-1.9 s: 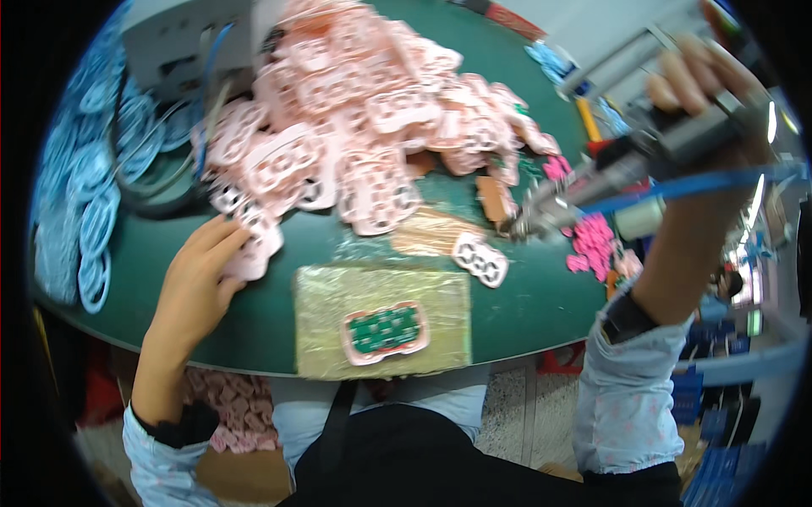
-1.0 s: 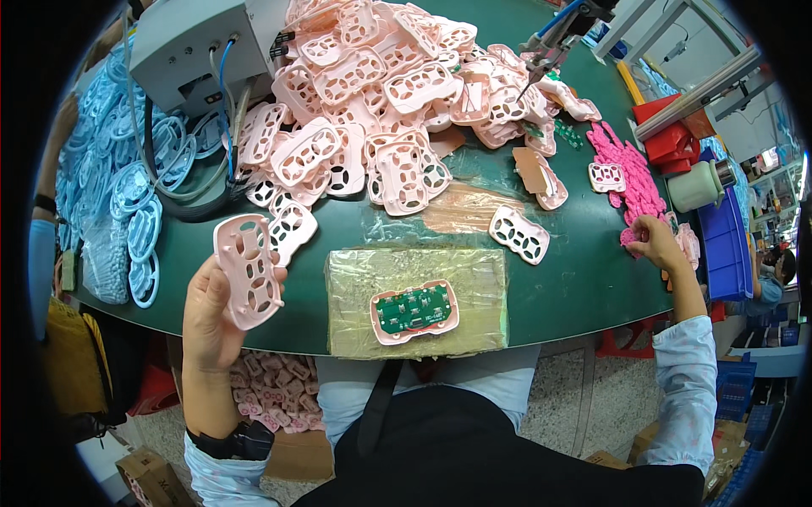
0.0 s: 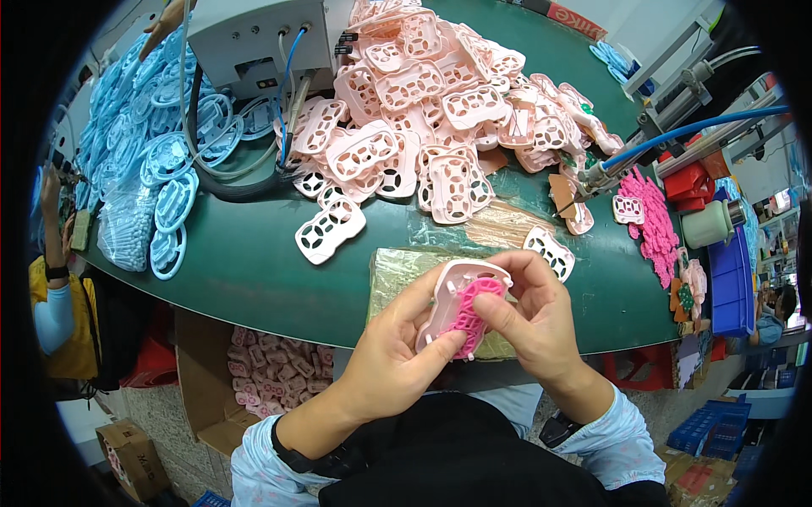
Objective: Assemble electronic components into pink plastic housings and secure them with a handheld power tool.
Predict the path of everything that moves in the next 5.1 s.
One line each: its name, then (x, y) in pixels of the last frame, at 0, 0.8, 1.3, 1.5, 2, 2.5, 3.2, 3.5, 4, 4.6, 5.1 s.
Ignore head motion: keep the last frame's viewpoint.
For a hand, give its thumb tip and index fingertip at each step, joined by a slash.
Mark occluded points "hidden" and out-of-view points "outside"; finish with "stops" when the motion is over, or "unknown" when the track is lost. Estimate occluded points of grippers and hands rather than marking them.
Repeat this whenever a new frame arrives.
pale pink perforated front shell: (459, 304) (456, 300) (458, 300) (516, 284) (507, 286) (451, 323) (443, 320) (447, 327) (452, 321) (473, 336) (450, 315)
hot pink button pad: (475, 314) (464, 300) (459, 292) (509, 283) (499, 284) (448, 314) hidden hidden hidden hidden (445, 309)
pink back shell with green circuit board: (460, 311) (460, 311) (460, 311) (454, 314) (441, 321) (421, 326) (446, 330) (449, 337) (455, 330) (477, 345) (451, 332)
left hand: (466, 337)/(461, 265) (438, 334)/(460, 293) (435, 287)/(460, 293) (454, 364)/(446, 271) (439, 367)/(425, 290) (450, 369)/(429, 289) (419, 342)/(437, 301) (425, 357)/(441, 319) (423, 351)/(434, 315) (454, 373)/(464, 335) (419, 309)/(425, 302)
right hand: (477, 295)/(488, 274) (486, 268)/(478, 275) (470, 339)/(467, 296) (522, 322)/(504, 262) (528, 311)/(495, 269) (464, 361)/(454, 318) (467, 343)/(459, 301) (467, 342)/(457, 310) (467, 332)/(462, 304) (520, 262)/(492, 306) (474, 341)/(474, 306)

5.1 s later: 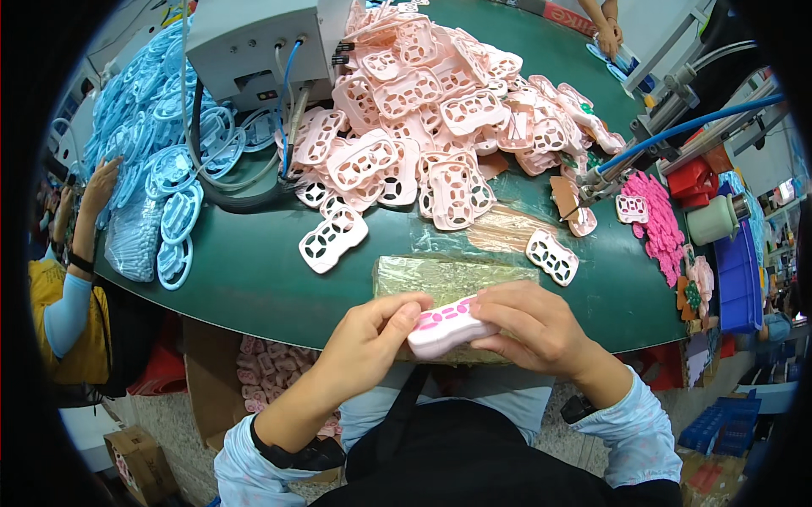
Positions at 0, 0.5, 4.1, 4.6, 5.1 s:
pneumatic screwdriver with blue hose: (666, 117) (666, 117) hidden (529, 343) (693, 178)
pink back shell with green circuit board: (455, 336) (465, 317) (464, 307) (452, 308) (447, 314)
left hand: (423, 313)/(429, 306) (436, 329)/(446, 297) (497, 375)/(503, 332) (506, 357)/(505, 310) (431, 349)/(455, 311)
right hand: (479, 345)/(477, 309) (474, 329)/(478, 293) unknown

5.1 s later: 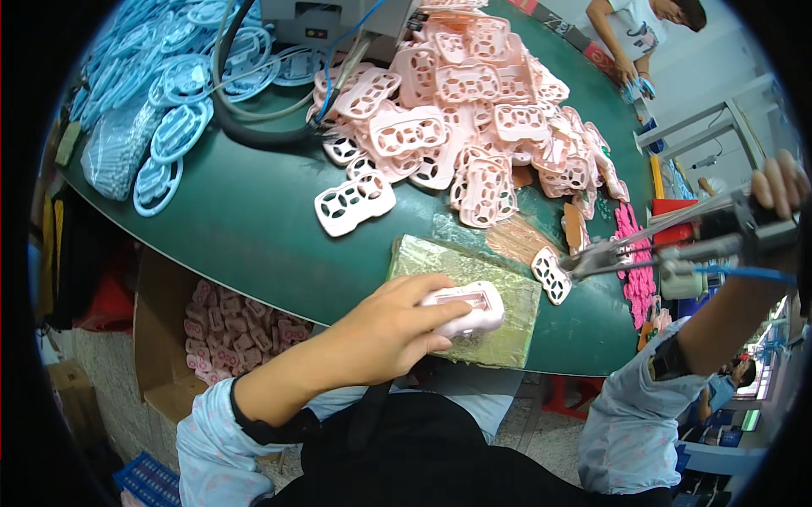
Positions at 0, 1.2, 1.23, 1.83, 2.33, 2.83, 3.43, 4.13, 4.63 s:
pneumatic screwdriver with blue hose: (698, 241) (705, 120) stops
pale pink back shell: hidden (588, 246) (583, 248) (494, 290) (487, 331) (499, 322) (516, 325) (540, 333) (540, 333)
green circuit board: hidden hidden hidden (489, 258) (512, 308) (525, 303) (527, 291) (478, 280) (486, 305)
left hand: (433, 340)/(470, 305) (404, 339)/(413, 294) (422, 339)/(430, 286) (459, 303)/(459, 250) (446, 306)/(452, 302) (432, 321)/(467, 310) (460, 347)/(471, 305) (461, 297)/(462, 279) (466, 315)/(467, 298)

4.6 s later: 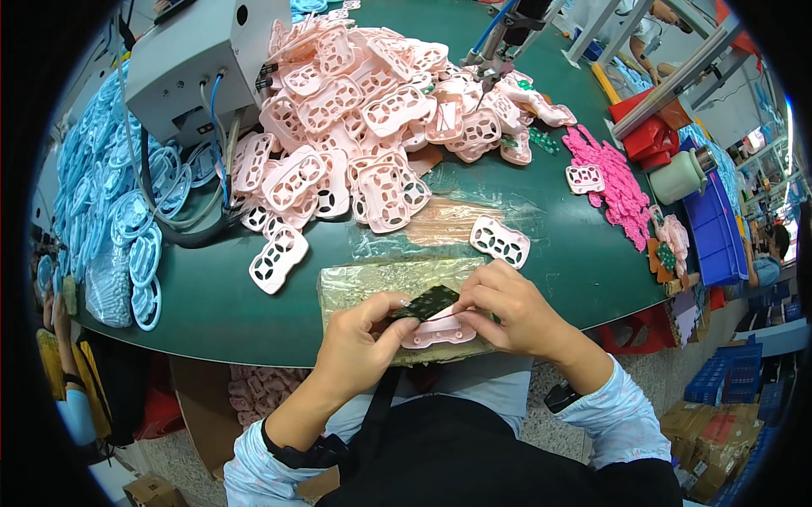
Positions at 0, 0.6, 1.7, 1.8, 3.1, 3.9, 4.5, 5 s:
pneumatic screwdriver with blue hose: (520, 25) (520, 25) (520, 25) (520, 25) (520, 25) (520, 25) (520, 25) (580, 99)
pale pink back shell: (438, 328) (438, 322) (425, 317) (425, 317) (420, 318) (414, 311) stops
green circuit board: (425, 305) (454, 345) (456, 371) (456, 371) (450, 353) (436, 320) stops
left hand: (410, 322)/(408, 305) (414, 353)/(430, 337) (432, 370)/(437, 356) (432, 370)/(438, 356) (428, 369)/(444, 344) (415, 359)/(422, 327) (418, 365)/(437, 330) (423, 368)/(443, 330)
right hand: (463, 319)/(463, 308) (478, 350)/(476, 342) (483, 335)/(468, 317) (483, 336)/(468, 319) (472, 361)/(464, 345) (453, 319)/(454, 294) (568, 220)/(580, 192) (668, 8)/(598, 6)

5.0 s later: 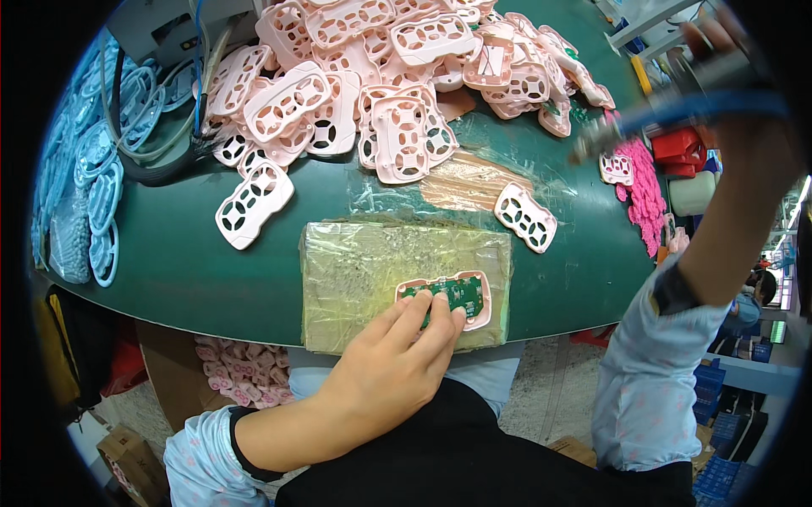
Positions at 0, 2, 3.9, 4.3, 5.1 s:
pneumatic screwdriver with blue hose: (685, 99) (634, 310) (604, 291) (722, 154) (575, 5)
pale pink back shell: (444, 302) (418, 302) (432, 291) (425, 311) (425, 311)
green circuit board: (447, 298) (422, 299) (431, 286) (420, 301) (420, 301)
pale pink perforated front shell: (254, 205) (254, 205) (254, 205) (273, 189) (242, 224)
left hand: (425, 355)/(456, 315) (417, 359)/(432, 316) (451, 351)/(456, 323) (280, 228)/(255, 185) (238, 248)/(239, 225)

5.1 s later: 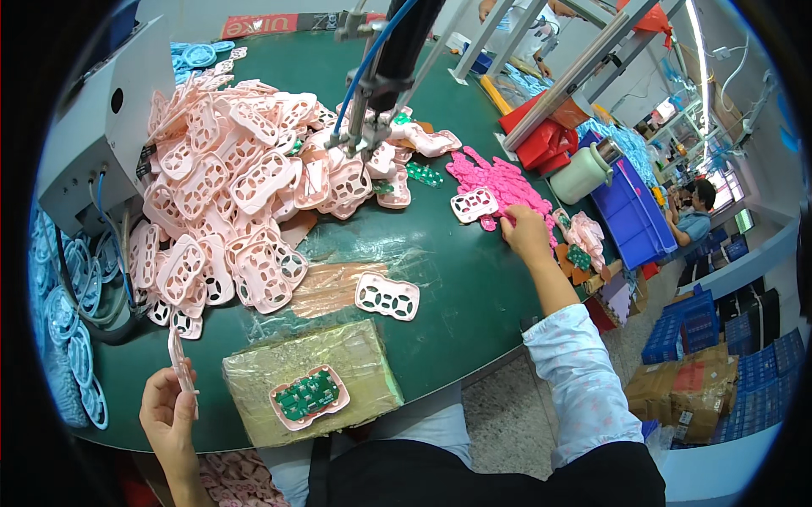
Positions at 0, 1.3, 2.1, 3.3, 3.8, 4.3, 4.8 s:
pale pink perforated front shell: (181, 370) (285, 414) (293, 398) (302, 392) (335, 355) (325, 392) (314, 399)
hot pink button pad: (497, 219) (300, 405) (300, 397) (299, 387) (334, 361) (318, 386) (311, 397)
left hand: (184, 389)/(180, 371) (279, 451)/(276, 363) (304, 407)/(282, 358) (272, 405)/(293, 382) (314, 432)/(277, 362) (319, 437)/(286, 379) (318, 425)/(296, 379)
right hand: (502, 221)/(507, 211) (341, 397)/(339, 384) (289, 388)/(299, 363) (312, 378)/(302, 331) (363, 397)/(335, 359) (351, 416)/(323, 390) (347, 415)/(311, 401)

